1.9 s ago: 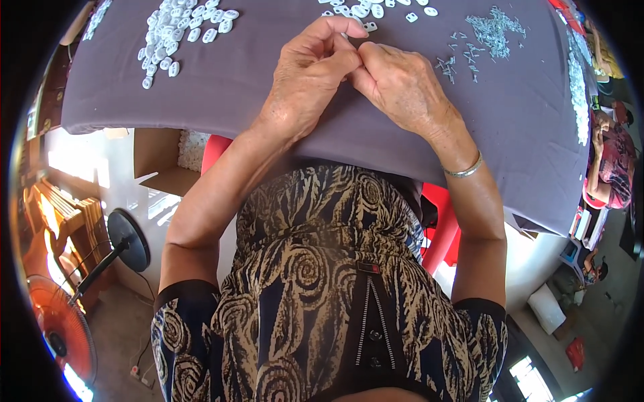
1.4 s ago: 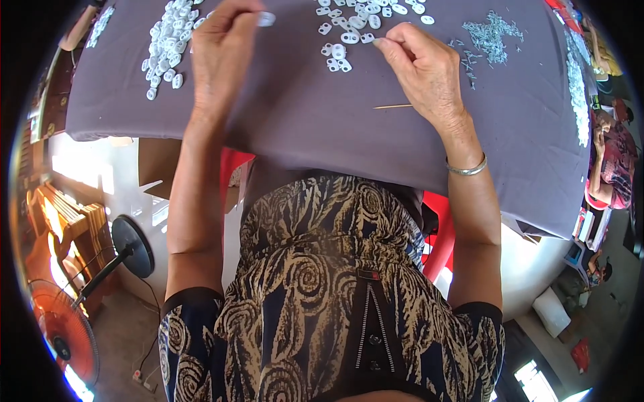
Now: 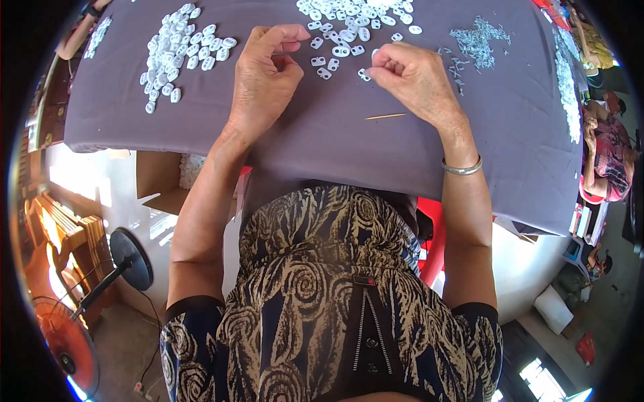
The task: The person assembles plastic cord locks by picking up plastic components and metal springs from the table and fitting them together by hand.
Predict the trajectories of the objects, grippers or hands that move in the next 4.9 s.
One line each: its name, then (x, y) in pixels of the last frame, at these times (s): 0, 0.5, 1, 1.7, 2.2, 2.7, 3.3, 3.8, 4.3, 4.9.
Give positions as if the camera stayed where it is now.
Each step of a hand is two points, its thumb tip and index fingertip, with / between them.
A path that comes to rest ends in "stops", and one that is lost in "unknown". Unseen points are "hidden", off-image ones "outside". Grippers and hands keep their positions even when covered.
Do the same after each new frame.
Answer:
white cord lock plunger: (364, 74) (364, 72) (368, 57) (347, 67) (338, 65) (339, 63) (345, 66) (350, 71) (353, 77) (353, 77)
left hand: (294, 62)/(306, 36) (306, 68)/(321, 44) (335, 74)/(339, 47) (342, 70)/(342, 43) (334, 70)/(334, 46) (334, 64)/(332, 42) (340, 69)/(338, 45) (346, 73)/(341, 49) (346, 79)/(341, 50) (345, 78)/(341, 51)
right hand: (374, 68)/(385, 65) (370, 72)/(379, 67) (372, 55)/(365, 50) (356, 63)/(349, 67) (348, 65)/(341, 66) (450, 79)/(453, 79) (445, 78)/(448, 77) (375, 59)/(372, 60) (356, 63)/(348, 65) (364, 65)/(352, 65)

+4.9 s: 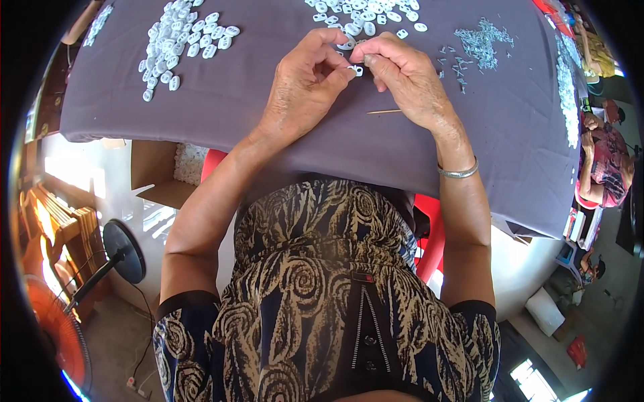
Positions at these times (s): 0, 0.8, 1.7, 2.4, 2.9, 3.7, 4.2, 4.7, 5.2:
white cord lock plunger: (356, 70) (361, 77) (361, 85) (348, 65) (361, 78) (361, 82) (361, 81) (358, 73) (355, 70)
left hand: (348, 71)/(346, 44) (353, 76)/(354, 46) (356, 83)/(364, 49) (343, 66)/(344, 38) (354, 78)/(358, 52) (355, 80)/(356, 55) (352, 77)/(347, 48) (348, 74)/(345, 44) (345, 69)/(343, 43)
right hand: (369, 58)/(356, 58) (363, 63)/(356, 60) (364, 74)/(361, 71) (368, 74)/(375, 72) (369, 57)/(361, 58) (362, 70)/(363, 71) (361, 68)/(366, 72) (373, 69)/(374, 72) (366, 71)/(361, 71)

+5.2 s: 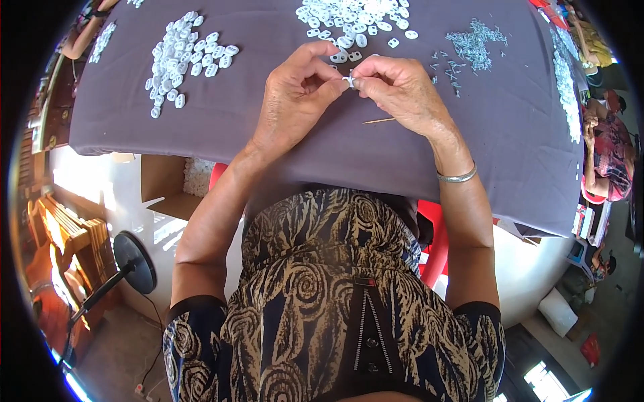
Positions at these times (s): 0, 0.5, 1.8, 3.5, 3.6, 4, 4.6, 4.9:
white oval cord lock shell: hidden hidden (370, 88) (364, 64) (358, 61) (355, 66) (352, 73) (350, 77)
white cord lock plunger: (349, 81) (320, 59) (326, 60) (352, 84) stops
small metal spring: (350, 74) (320, 53) (325, 52) (353, 76) (353, 75) (352, 77) hidden hidden
left hand: (340, 82)/(336, 56) (314, 61)/(307, 38) (320, 63)/(314, 39) (346, 85)/(342, 59) (345, 83)/(341, 57) (344, 83)/(340, 56) (346, 83)/(342, 57) (342, 83)/(339, 62)
right hand: (360, 82)/(356, 83) (365, 67)/(364, 62) (393, 72)/(389, 66) (369, 60)/(361, 55) (362, 57)/(355, 53) (358, 62)/(354, 61) (356, 68)/(352, 65) (355, 75)/(351, 70)

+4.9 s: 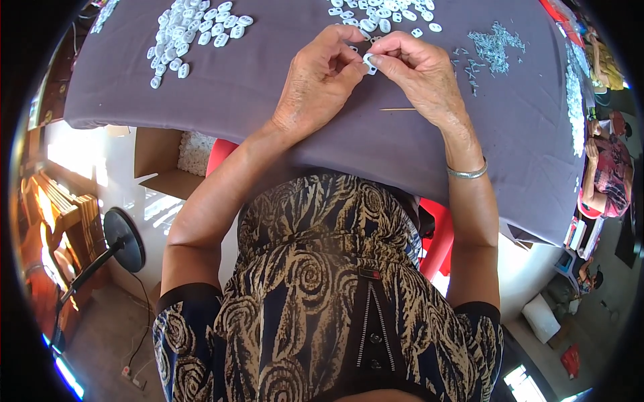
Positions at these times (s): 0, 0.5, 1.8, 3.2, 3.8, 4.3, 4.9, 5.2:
white oval cord lock shell: (370, 61) (374, 63) (371, 75) hidden hidden hidden hidden hidden
white cord lock plunger: hidden hidden hidden (352, 53) (367, 69) (377, 74) (373, 60) (371, 53)
left hand: (360, 66)/(360, 44) (366, 68)/(370, 42) (361, 65)/(376, 44) (347, 55)/(346, 38) (370, 75)/(369, 46) (379, 69)/(378, 46) (361, 68)/(362, 49) (361, 56)/(360, 38)
right hand: (375, 60)/(371, 55) (375, 77)/(375, 56) (356, 81)/(379, 75) (383, 52)/(390, 48) (377, 65)/(374, 67) (381, 68)/(374, 67) (372, 62)/(375, 64) (383, 53)/(377, 56)

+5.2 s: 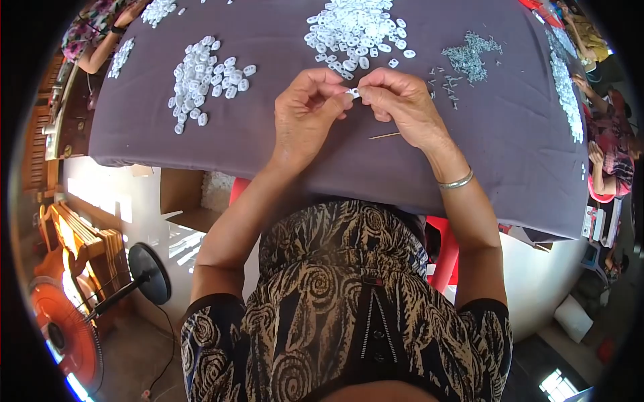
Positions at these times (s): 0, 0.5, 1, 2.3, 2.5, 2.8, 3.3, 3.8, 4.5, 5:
white cord lock plunger: (353, 92) (343, 96) (342, 95) (339, 94) (340, 93) (339, 94) (350, 96) (362, 98) (380, 108) (367, 108)
left hand: (346, 96)/(341, 81) (339, 98)/(338, 83) (336, 96)/(336, 85) (336, 97)/(334, 85) (338, 97)/(334, 84) (338, 97)/(334, 86) (348, 98)/(344, 87) (357, 97)/(354, 88) (375, 108)/(373, 96) (362, 110)/(360, 93)
right hand: (363, 90)/(359, 94) (351, 94)/(347, 93) (374, 74)/(373, 75) (423, 94)/(428, 95) (421, 94)/(427, 94) (422, 93)/(427, 93) (409, 74)/(406, 75) (390, 82)/(385, 84) (395, 83)/(389, 80) (368, 88)/(366, 90)

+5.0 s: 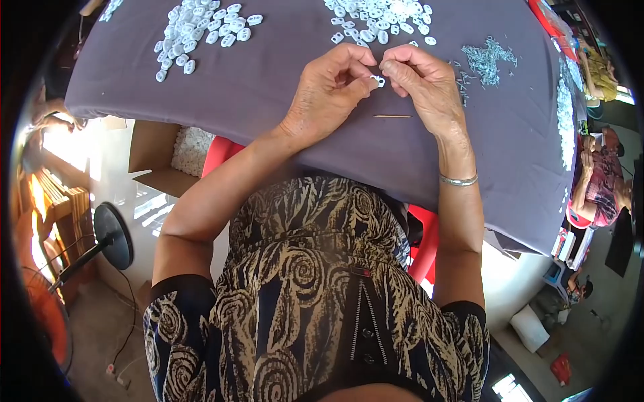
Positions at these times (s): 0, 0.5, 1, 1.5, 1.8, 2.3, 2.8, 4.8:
white cord lock plunger: (378, 81) (378, 84) (374, 84) (373, 80) (373, 80) (360, 69) (358, 67) (372, 83)
small metal spring: (381, 71) hidden hidden hidden (375, 72) (361, 62) (359, 59) (373, 75)
white oval cord lock shell: (394, 59) (394, 59) (394, 59) (394, 59) (394, 59) (394, 59) (393, 56) (378, 66)
left hand: (372, 82)/(375, 64) (370, 83)/(374, 65) (369, 80)/(363, 60) (366, 79)/(359, 59) (368, 79)/(360, 59) (358, 72)/(351, 53) (354, 69)/(349, 50) (365, 83)/(364, 58)
right hand: (385, 61)/(381, 63) (378, 69)/(376, 71) (372, 70)/(378, 73) (375, 61)/(374, 72) (398, 45)/(385, 65) (437, 46)/(433, 48) (396, 61)/(405, 58) (384, 64)/(378, 60)

